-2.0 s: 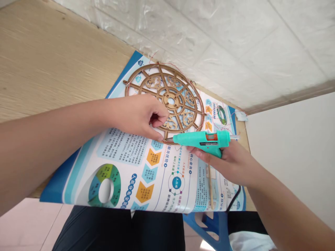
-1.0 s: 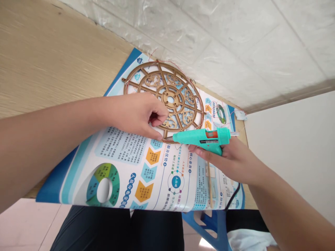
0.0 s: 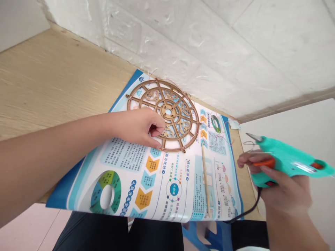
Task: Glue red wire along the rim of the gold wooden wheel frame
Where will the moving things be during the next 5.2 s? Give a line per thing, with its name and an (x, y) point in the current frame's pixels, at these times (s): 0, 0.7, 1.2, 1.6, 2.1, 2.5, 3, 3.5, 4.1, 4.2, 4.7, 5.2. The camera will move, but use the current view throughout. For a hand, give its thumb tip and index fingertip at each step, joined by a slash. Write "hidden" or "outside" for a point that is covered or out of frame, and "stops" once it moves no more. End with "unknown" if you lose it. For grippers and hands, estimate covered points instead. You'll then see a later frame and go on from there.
teal hot glue gun: (287, 160) (249, 159) (248, 163) (260, 167) (202, 159) (199, 159) (198, 159) (198, 161) (195, 165) (195, 167) (274, 155) (244, 161)
right hand: (255, 160)/(251, 163) (236, 159)/(236, 166) (241, 176)/(245, 181) (239, 161)/(237, 162) (189, 163)/(194, 172) (185, 165)/(188, 171) (184, 164)/(189, 173) (184, 166)/(187, 171) (186, 168)/(199, 178) (188, 170)/(200, 179) (249, 151)/(245, 154) (245, 165)/(245, 161)

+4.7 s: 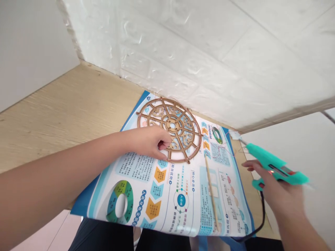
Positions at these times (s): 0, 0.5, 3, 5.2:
teal hot glue gun: (272, 165) (246, 172) (221, 160) (221, 160)
thin wooden stick: (211, 192) (211, 192) (207, 153) hidden
left hand: (163, 158)/(157, 148) (166, 157)/(158, 149) (167, 158)/(167, 163) (168, 154)/(164, 159)
right hand: (249, 161)/(246, 164) (247, 176)/(247, 172) (189, 153)/(183, 157) unknown

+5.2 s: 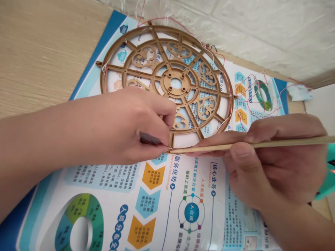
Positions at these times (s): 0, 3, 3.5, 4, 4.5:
thin wooden stick: hidden hidden (268, 159) (269, 140) (270, 120)
left hand: (166, 142)/(158, 152) (170, 140)/(148, 153) (169, 142)/(150, 155) (173, 142)/(150, 155) (171, 144)/(156, 158)

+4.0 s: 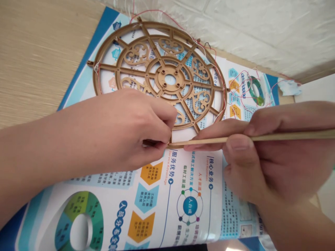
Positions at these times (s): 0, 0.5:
thin wooden stick: (259, 130) (259, 110)

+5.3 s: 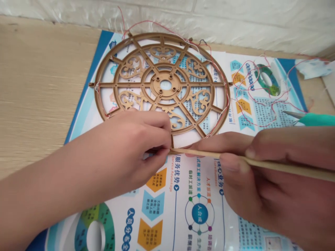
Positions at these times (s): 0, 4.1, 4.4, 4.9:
thin wooden stick: (259, 164) (242, 130) (243, 149) (210, 160)
right hand: (210, 152)/(207, 163) (229, 123)/(216, 129) (233, 142)/(227, 148) unknown

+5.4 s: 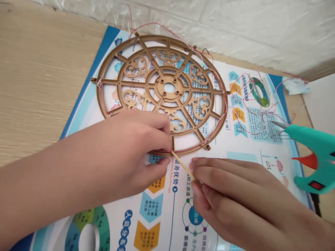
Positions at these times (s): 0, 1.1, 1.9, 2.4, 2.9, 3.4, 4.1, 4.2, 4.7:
thin wooden stick: (187, 171) (252, 179) (242, 155) (245, 162) (248, 173) (254, 182) (289, 171) (290, 165) (300, 150)
left hand: (172, 152)/(166, 161) (172, 145)/(166, 158) (171, 145)/(161, 160) (170, 145)/(160, 158) (168, 145)/(162, 157) (164, 149)/(166, 152) (173, 157)/(164, 161) stops
right hand: (218, 177)/(214, 212) (208, 153)/(223, 181) (206, 132)/(204, 162) (200, 141)/(208, 166) (203, 149)/(212, 179) (202, 150)/(227, 182) (203, 155)/(229, 159) (201, 155)/(226, 156) (200, 151)/(221, 149)

